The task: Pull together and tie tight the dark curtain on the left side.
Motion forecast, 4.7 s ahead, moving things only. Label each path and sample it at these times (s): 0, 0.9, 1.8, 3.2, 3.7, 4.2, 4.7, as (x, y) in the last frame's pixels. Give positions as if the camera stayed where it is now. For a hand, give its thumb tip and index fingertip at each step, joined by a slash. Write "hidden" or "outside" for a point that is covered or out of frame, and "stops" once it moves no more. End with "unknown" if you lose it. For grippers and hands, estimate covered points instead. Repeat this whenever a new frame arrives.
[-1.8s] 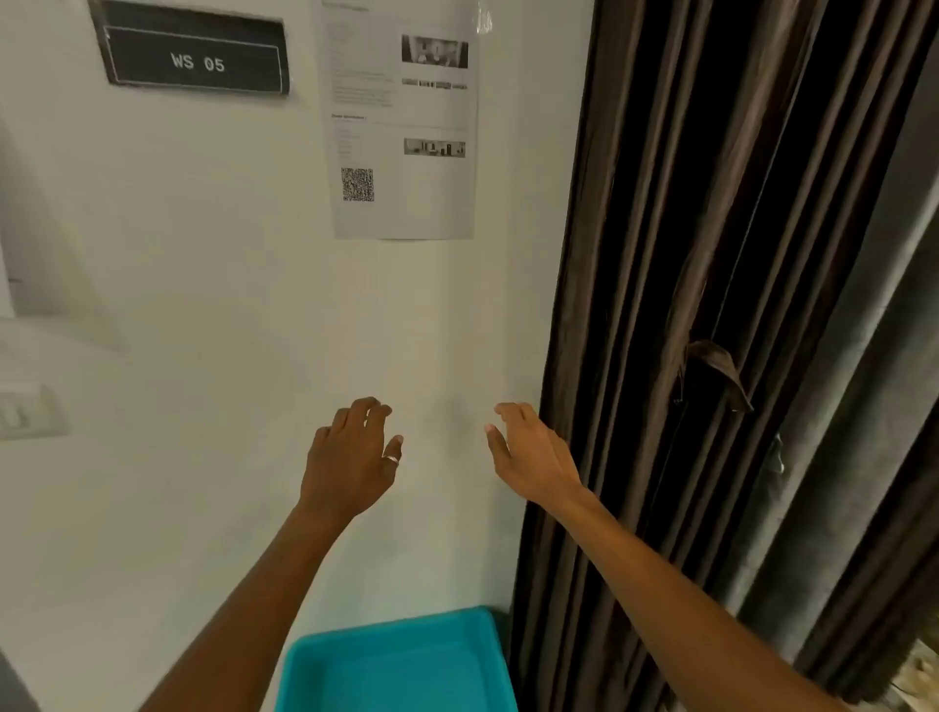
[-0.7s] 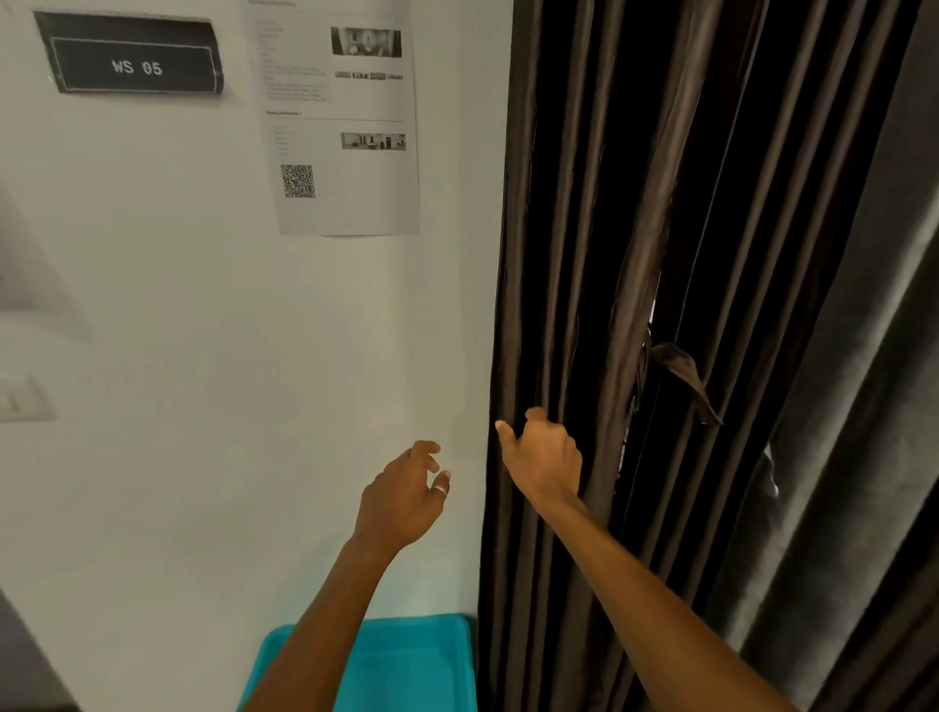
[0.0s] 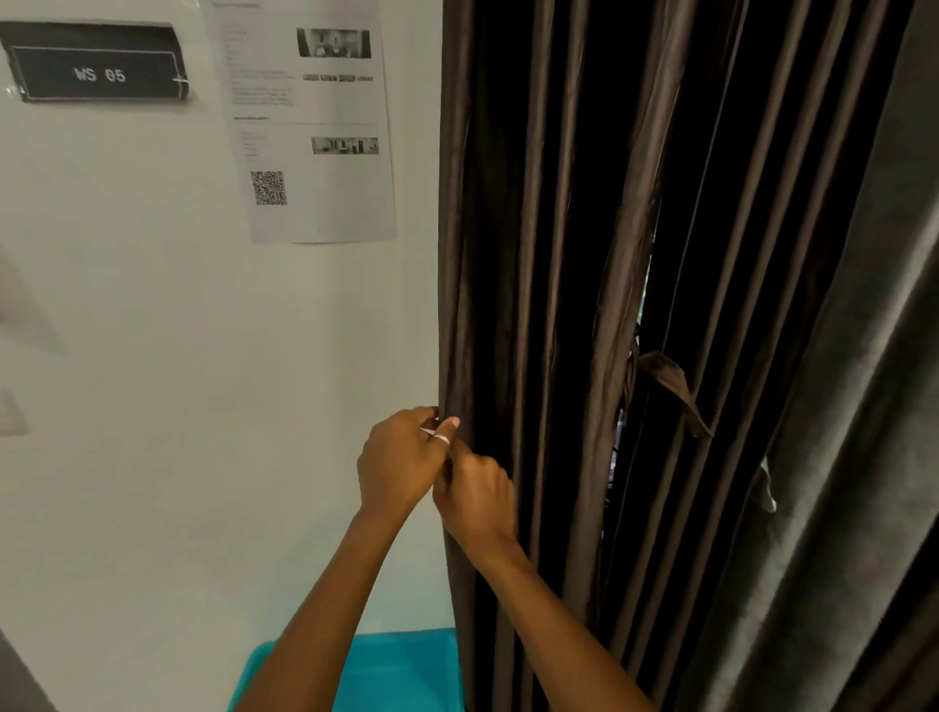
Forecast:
dark brown curtain: (536, 352) (532, 342) (525, 348) (543, 352) (528, 350) (537, 349) (562, 339)
left hand: (453, 411)/(439, 413) (442, 409)/(433, 442) (432, 409)/(420, 448) (467, 406)/(452, 445) (426, 396)/(408, 439) (447, 403)/(427, 449) (497, 411)/(485, 456)
right hand: (436, 453)/(442, 440) (507, 396)/(543, 393) (535, 418)/(538, 438) (490, 432)/(498, 425) (599, 401)/(602, 422) (583, 419)/(589, 441) (507, 426)/(512, 443)

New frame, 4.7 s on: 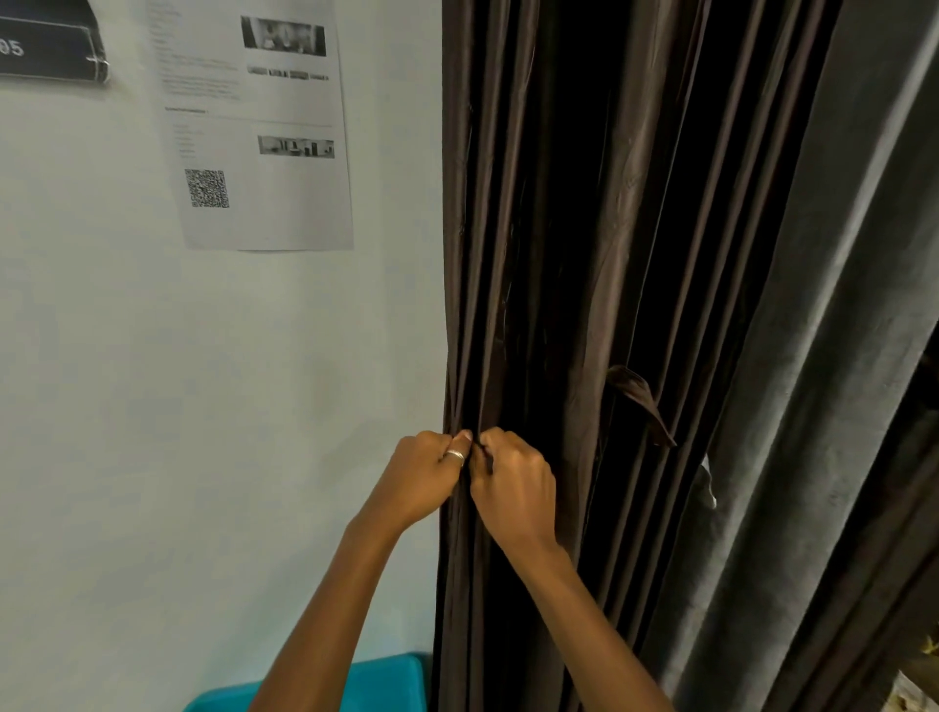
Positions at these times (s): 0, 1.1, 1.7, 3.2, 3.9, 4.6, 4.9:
dark brown curtain: (528, 352) (526, 331) (522, 328) (504, 320) (510, 317) (530, 318) (539, 317)
left hand: (467, 428)/(454, 476) (458, 410)/(441, 459) (426, 403)/(409, 449) (497, 447)/(489, 464) (466, 381)/(437, 359) (503, 381)/(482, 366) (511, 385)/(497, 377)
right hand: (477, 444)/(482, 461) (547, 417)/(564, 406) (606, 398)/(625, 424) (498, 402)/(504, 430) (525, 412)/(506, 405) (561, 406)/(540, 408) (567, 416)/(563, 424)

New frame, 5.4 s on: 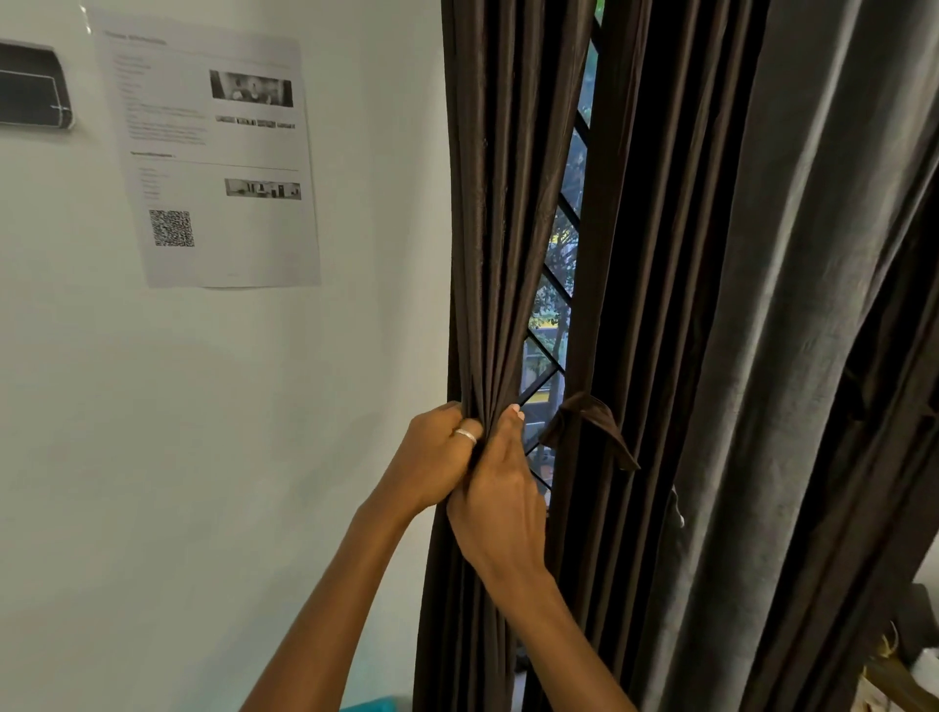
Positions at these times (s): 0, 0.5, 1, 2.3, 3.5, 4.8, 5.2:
dark brown curtain: (491, 352) (487, 346) (493, 344) (478, 341) (485, 340) (482, 322) (480, 320)
brown fabric tie strap: hidden hidden hidden (478, 431) (496, 429) (475, 403) (475, 400)
left hand: (477, 417)/(475, 431) (477, 408)/(486, 407) (484, 408)/(489, 393) (464, 404)/(471, 381) (494, 436)/(482, 386) (469, 408)/(463, 404) (464, 403)/(455, 412)
right hand: (465, 462)/(518, 402) (501, 444)/(524, 393) (511, 423)/(483, 414) (501, 446)/(497, 406) (505, 474)/(501, 401) (488, 399)/(480, 402) (487, 395)/(492, 394)

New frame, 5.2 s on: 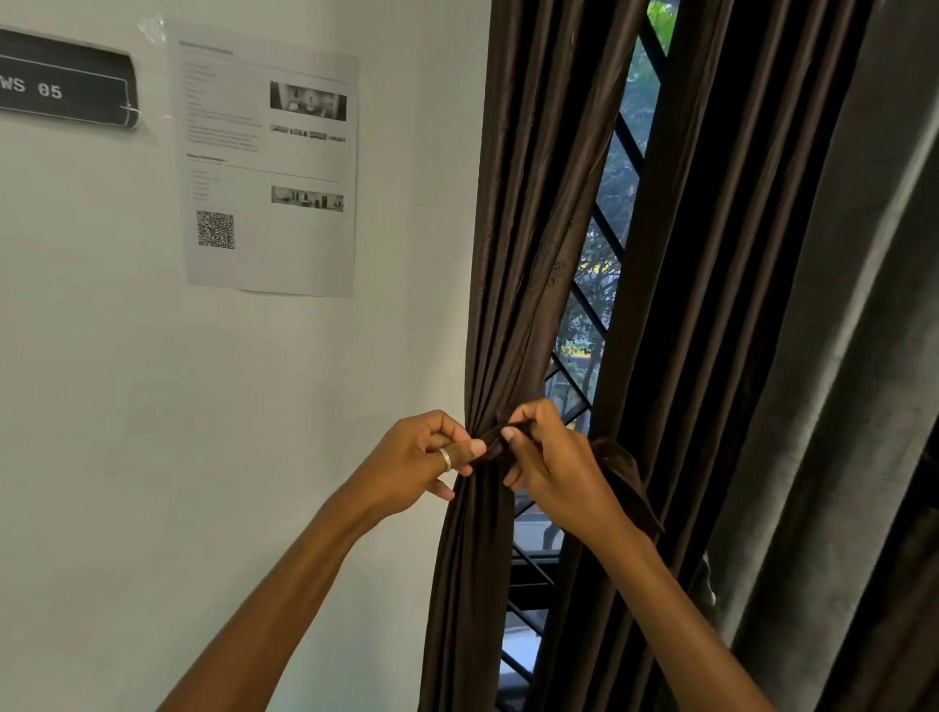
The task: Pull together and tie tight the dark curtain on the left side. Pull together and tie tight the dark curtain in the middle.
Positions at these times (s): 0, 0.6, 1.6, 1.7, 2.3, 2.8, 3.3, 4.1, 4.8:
dark brown curtain: (509, 352) (508, 351) (503, 384) (502, 384) (504, 382) (505, 390) (495, 390) stops
dark brown curtain: (687, 360) (687, 360) (687, 360) (687, 360) (687, 360) (687, 360) (687, 360) (711, 421) (689, 406)
left hand: (483, 440)/(471, 448) (481, 450)/(468, 457) (473, 436)/(467, 440) (471, 436)/(463, 441) (444, 435)/(434, 448) (458, 446)/(450, 439) (514, 467)/(505, 475) (599, 476)/(586, 462) (589, 451)/(575, 451)
right hand: (508, 434)/(514, 434) (497, 436)/(494, 438) (508, 466)/(508, 460) (510, 465)/(509, 465) (554, 473)/(554, 482) (534, 473)/(542, 474) (616, 477)/(620, 470) (595, 468)/(592, 462) (567, 499)/(567, 489)

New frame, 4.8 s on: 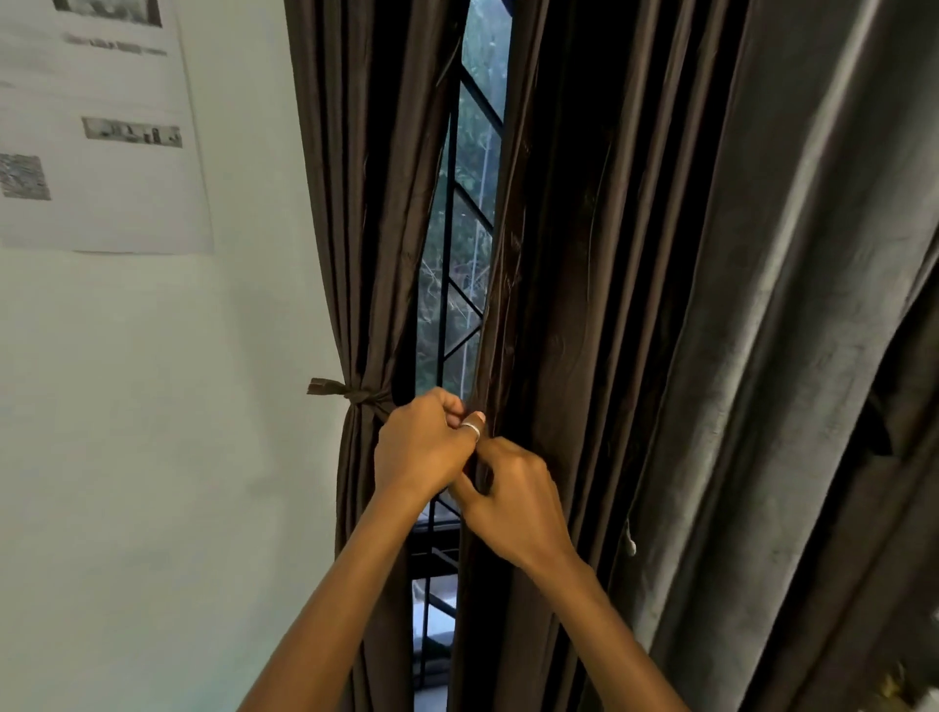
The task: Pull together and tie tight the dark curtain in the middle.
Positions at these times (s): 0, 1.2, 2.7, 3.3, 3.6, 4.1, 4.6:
dark brown curtain: (572, 352) (554, 375) (608, 390) (568, 387) (572, 386) (613, 381) (608, 375)
left hand: (482, 410)/(468, 411) (444, 421)/(446, 411) (549, 421)/(539, 440) (461, 406)/(455, 411) (481, 411)/(479, 416) (562, 424)/(567, 438) (569, 414)/(556, 438)
right hand: (450, 466)/(454, 454) (591, 441)/(594, 460) (622, 433)/(636, 413) (673, 412)/(675, 410) (644, 431)/(645, 430) (564, 450)/(564, 450) (563, 454)/(567, 461)

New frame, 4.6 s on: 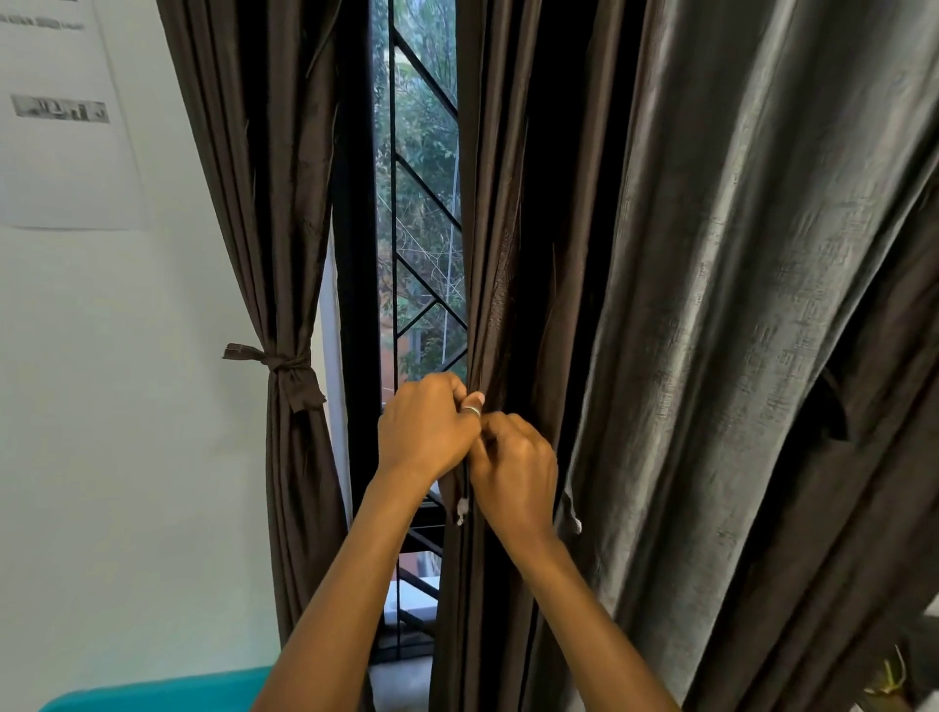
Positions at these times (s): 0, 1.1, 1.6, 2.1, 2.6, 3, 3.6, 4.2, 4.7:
dark brown curtain: (530, 352) (514, 350) (535, 351) (544, 345) (537, 341) (540, 346) (537, 332) (535, 340) (512, 336)
left hand: (480, 389)/(465, 414) (407, 376)/(390, 400) (480, 392)/(463, 423) (480, 390)/(476, 423) (499, 408)/(478, 411) (481, 388)/(466, 426) (426, 377)/(405, 411) (454, 391)/(430, 433) (488, 405)/(485, 438)
right hand: (475, 430)/(478, 437) (620, 393)/(627, 389) (516, 415)/(517, 410) (487, 416)/(481, 399) (492, 432)/(515, 381) (485, 438)/(503, 392) (643, 387)/(652, 391) (603, 417)/(604, 423) (500, 423)/(490, 422)

